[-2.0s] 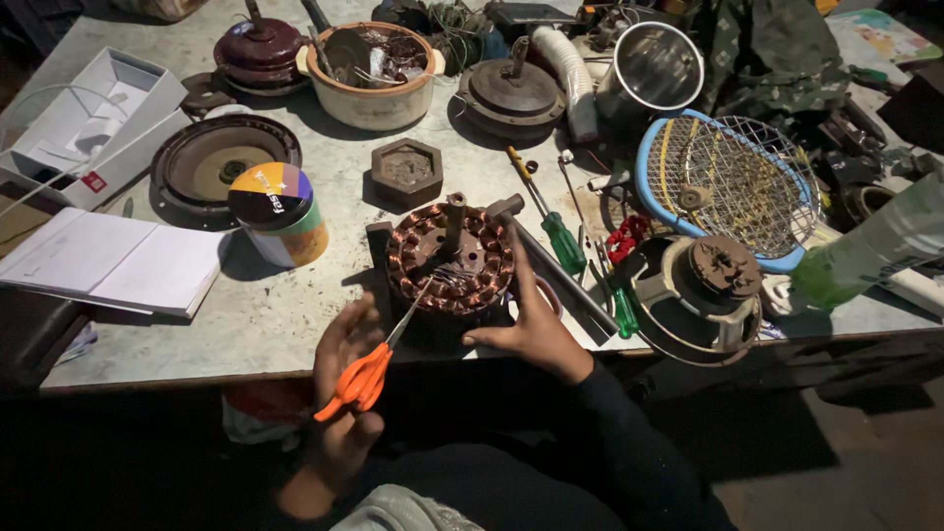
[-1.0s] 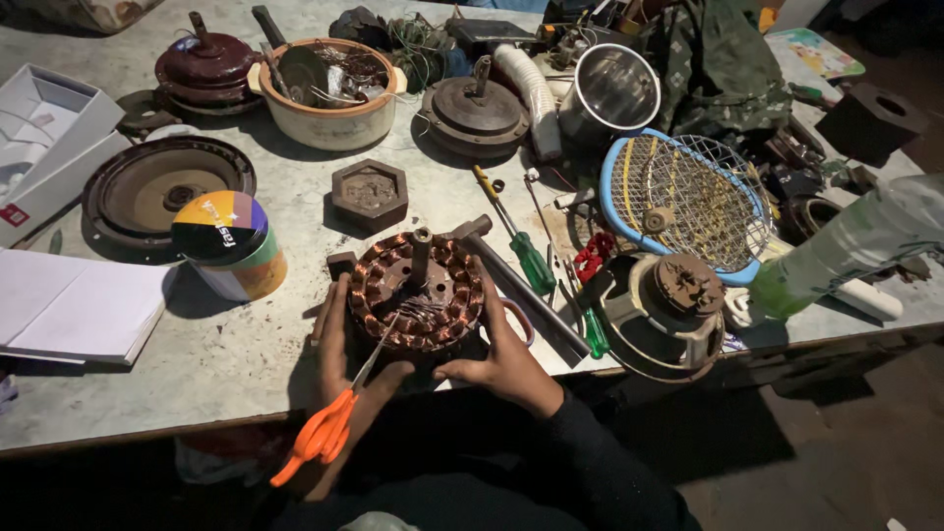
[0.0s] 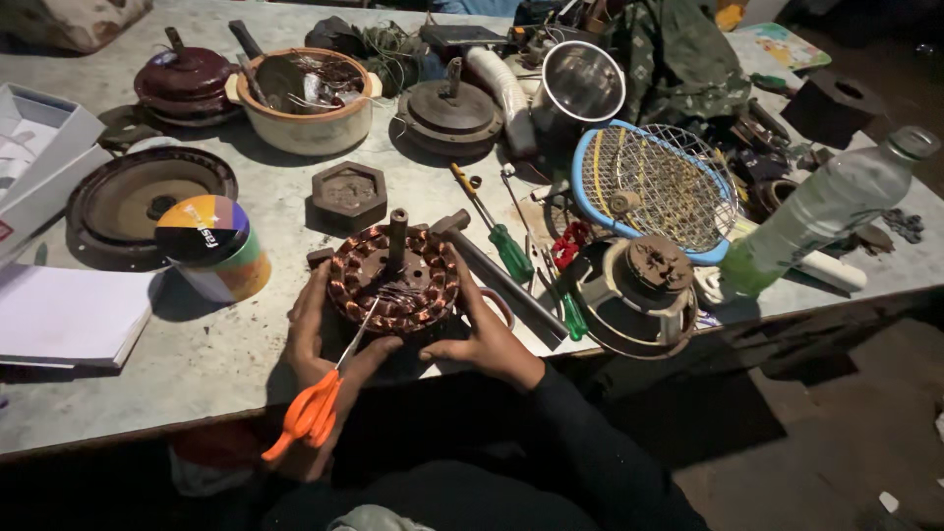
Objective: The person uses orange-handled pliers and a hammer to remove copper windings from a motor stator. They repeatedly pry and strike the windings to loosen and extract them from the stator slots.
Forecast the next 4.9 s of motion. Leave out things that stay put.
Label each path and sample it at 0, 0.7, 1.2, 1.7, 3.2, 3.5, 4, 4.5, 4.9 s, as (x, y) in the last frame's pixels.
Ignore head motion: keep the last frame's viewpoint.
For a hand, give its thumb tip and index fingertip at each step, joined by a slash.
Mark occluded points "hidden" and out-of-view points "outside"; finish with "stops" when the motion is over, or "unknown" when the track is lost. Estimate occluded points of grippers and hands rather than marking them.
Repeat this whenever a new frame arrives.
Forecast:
orange-handled scissors: (326, 388) (330, 394) (357, 404) (318, 392) (310, 411) (322, 411) (313, 405) (303, 403) (311, 399)
left hand: (408, 343)/(328, 272) (403, 346)/(324, 279) (414, 351)/(330, 286) (396, 363)/(315, 286) (300, 451)/(315, 426) (308, 459)/(324, 431) (295, 440)/(319, 422) (259, 484)/(304, 429) (270, 457)/(277, 410)
right hand: (426, 361)/(458, 249) (428, 360)/(452, 257) (438, 356)/(463, 257) (428, 359)/(460, 266) (417, 361)/(409, 333) stops

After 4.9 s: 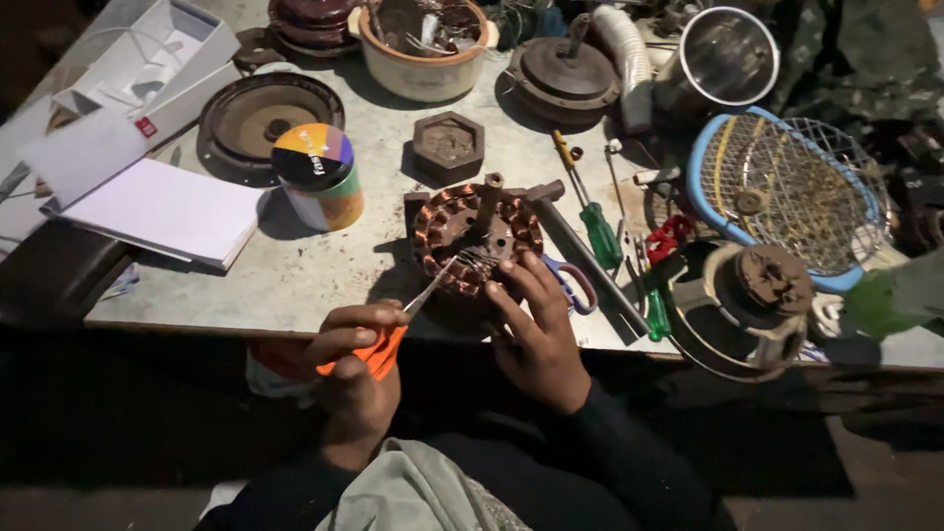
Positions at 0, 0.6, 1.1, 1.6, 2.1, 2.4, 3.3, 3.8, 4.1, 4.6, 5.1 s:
orange-handled scissors: (392, 330) (375, 337) (376, 337) (381, 338) (385, 335) (379, 343) (393, 316) (403, 317) (419, 332) (394, 322) (389, 333)
claw hammer: (578, 254) (573, 246) (613, 207) (571, 269) (663, 240) (526, 275) (513, 270) (520, 277) (570, 282) stops
left hand: (351, 374)/(361, 334) (300, 386)/(380, 347) (309, 352)/(374, 356) (344, 344)/(374, 360) (344, 344)/(373, 360) (342, 339)/(370, 357) (330, 345)/(362, 361) (361, 372)/(389, 380) (456, 401)/(433, 402) (316, 299)/(337, 337) (364, 337)/(368, 300)
right hand: (494, 325)/(494, 288) (594, 277)/(590, 244) (617, 270)/(639, 228) (599, 360)/(604, 291) (644, 342)/(646, 272) (586, 355)/(567, 286) (580, 359)/(558, 290) (573, 365)/(561, 303) (587, 362)/(589, 302) (582, 351)/(598, 297) (582, 351)/(599, 300)

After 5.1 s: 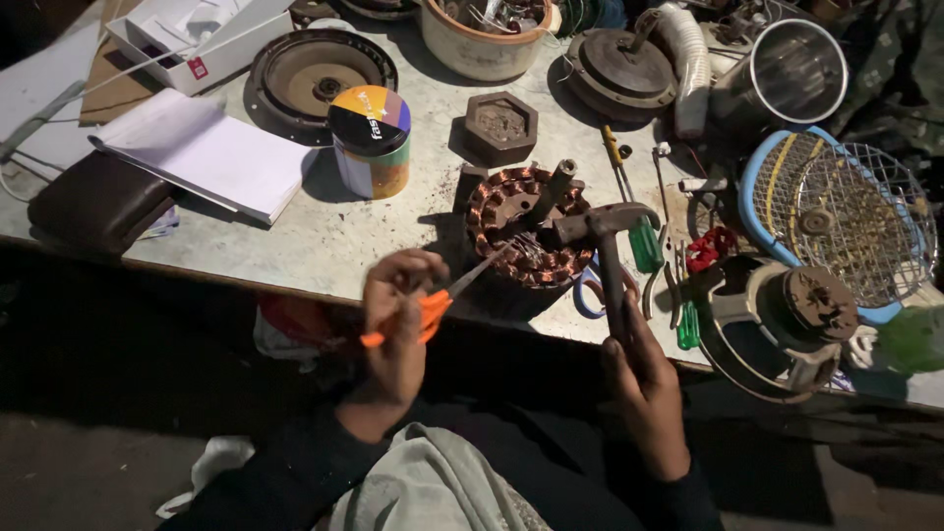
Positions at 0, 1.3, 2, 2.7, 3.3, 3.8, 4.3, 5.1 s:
orange-handled scissors: (435, 302) (376, 265) (379, 253) (376, 241) (369, 244) (387, 243) (412, 260) (421, 272)
left hand: (413, 303)/(415, 267) (344, 261)/(352, 245) (355, 247)/(354, 224) (333, 240)/(342, 220) (334, 239)/(334, 227) (361, 241)/(369, 232) (404, 280)/(395, 261) (412, 301)/(409, 274)

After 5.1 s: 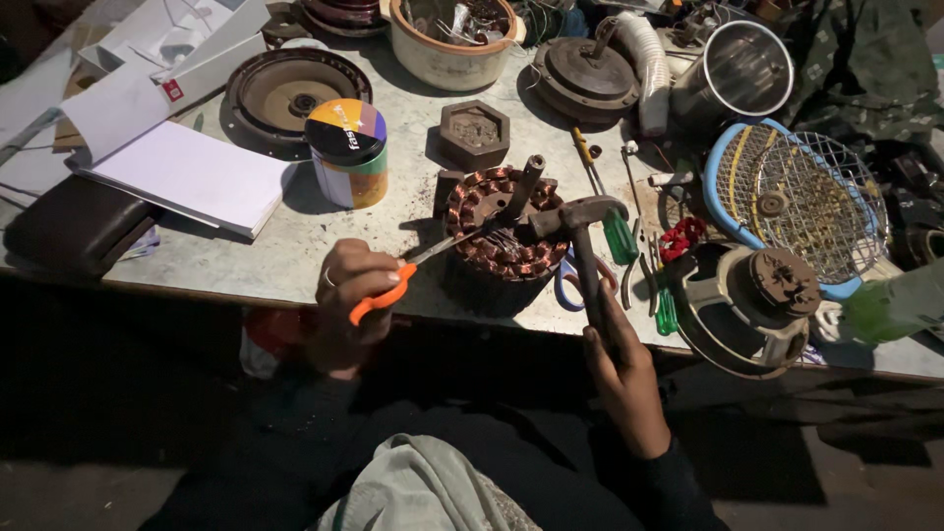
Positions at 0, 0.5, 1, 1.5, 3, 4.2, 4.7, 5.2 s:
orange-handled scissors: (404, 274) (391, 250) (386, 254) (390, 255) (415, 286) (414, 288) (406, 285) (413, 281)
claw hammer: (584, 265) (584, 269) (578, 267) (577, 268) (585, 256) (539, 260) (542, 255) (596, 227)
left hand: (397, 303)/(393, 278) (366, 261)/(367, 248) (355, 253)/(364, 251) (321, 261)/(362, 235) (350, 297)/(401, 273) (364, 278)/(408, 263) (363, 275)/(394, 237) (375, 273)/(405, 255)
right hand: (587, 333)/(606, 285) (585, 335)/(603, 289) (581, 334)/(599, 290) (579, 336)/(596, 290) (611, 343)/(626, 283) (602, 331)/(599, 259) (593, 337)/(582, 259) (639, 331)/(637, 245)

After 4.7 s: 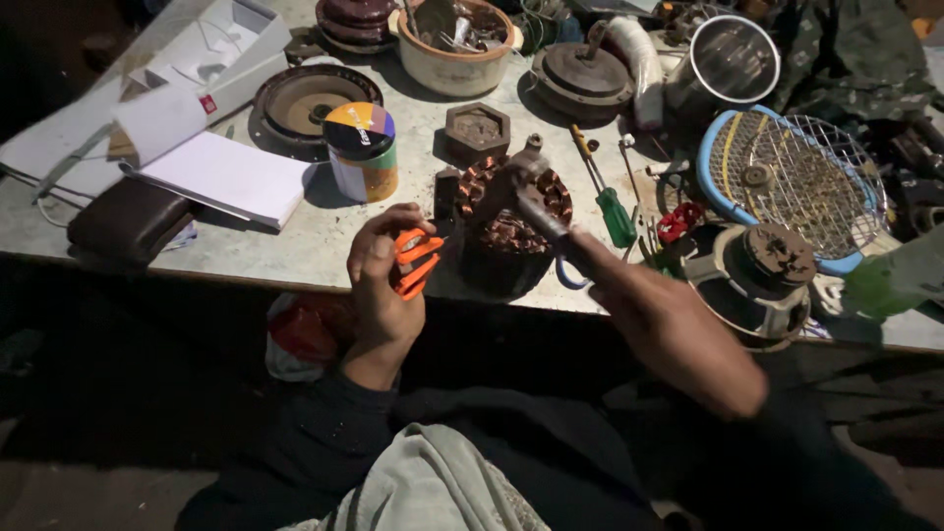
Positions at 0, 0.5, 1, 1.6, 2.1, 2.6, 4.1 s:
orange-handled scissors: (423, 255) (429, 250) (433, 247) (433, 249) (432, 246) (427, 254) (397, 276)
claw hammer: (546, 223) (594, 193) (685, 140) (558, 238) (546, 223) (546, 215) (577, 244)
left hand: (384, 243)/(411, 214) (395, 242)/(421, 228) (395, 238)/(421, 229) (401, 239)/(425, 228) (400, 236)/(420, 228) (394, 240)/(410, 231) (383, 297)/(372, 280)
right hand: (598, 298)/(583, 224) (640, 288)/(632, 204) (668, 278)/(674, 189) (599, 296)/(587, 217) (604, 304)/(579, 230) (596, 301)/(585, 226) (598, 324)/(602, 256)

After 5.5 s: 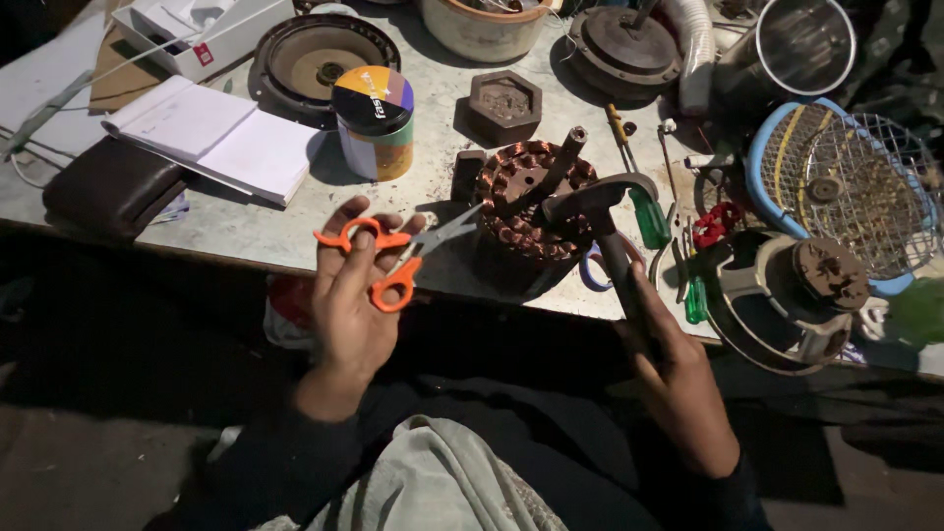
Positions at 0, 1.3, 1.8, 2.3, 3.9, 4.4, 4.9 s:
orange-handled scissors: (398, 254) (407, 269) (411, 253) (456, 278) (580, 347) (630, 336) (624, 324)
claw hammer: (612, 249) (612, 250) (608, 247) (597, 247) (635, 262) stops
left hand: (358, 241)/(363, 208) (383, 249)/(388, 213) (381, 230)/(388, 198) (417, 272)/(420, 257) (593, 471)/(599, 342) unknown
right hand: (624, 338)/(637, 266) (621, 334)/(633, 263) (618, 335)/(631, 262) (611, 336)/(624, 267) (615, 335)/(588, 320) (640, 326)/(620, 305) (620, 346)/(620, 295)

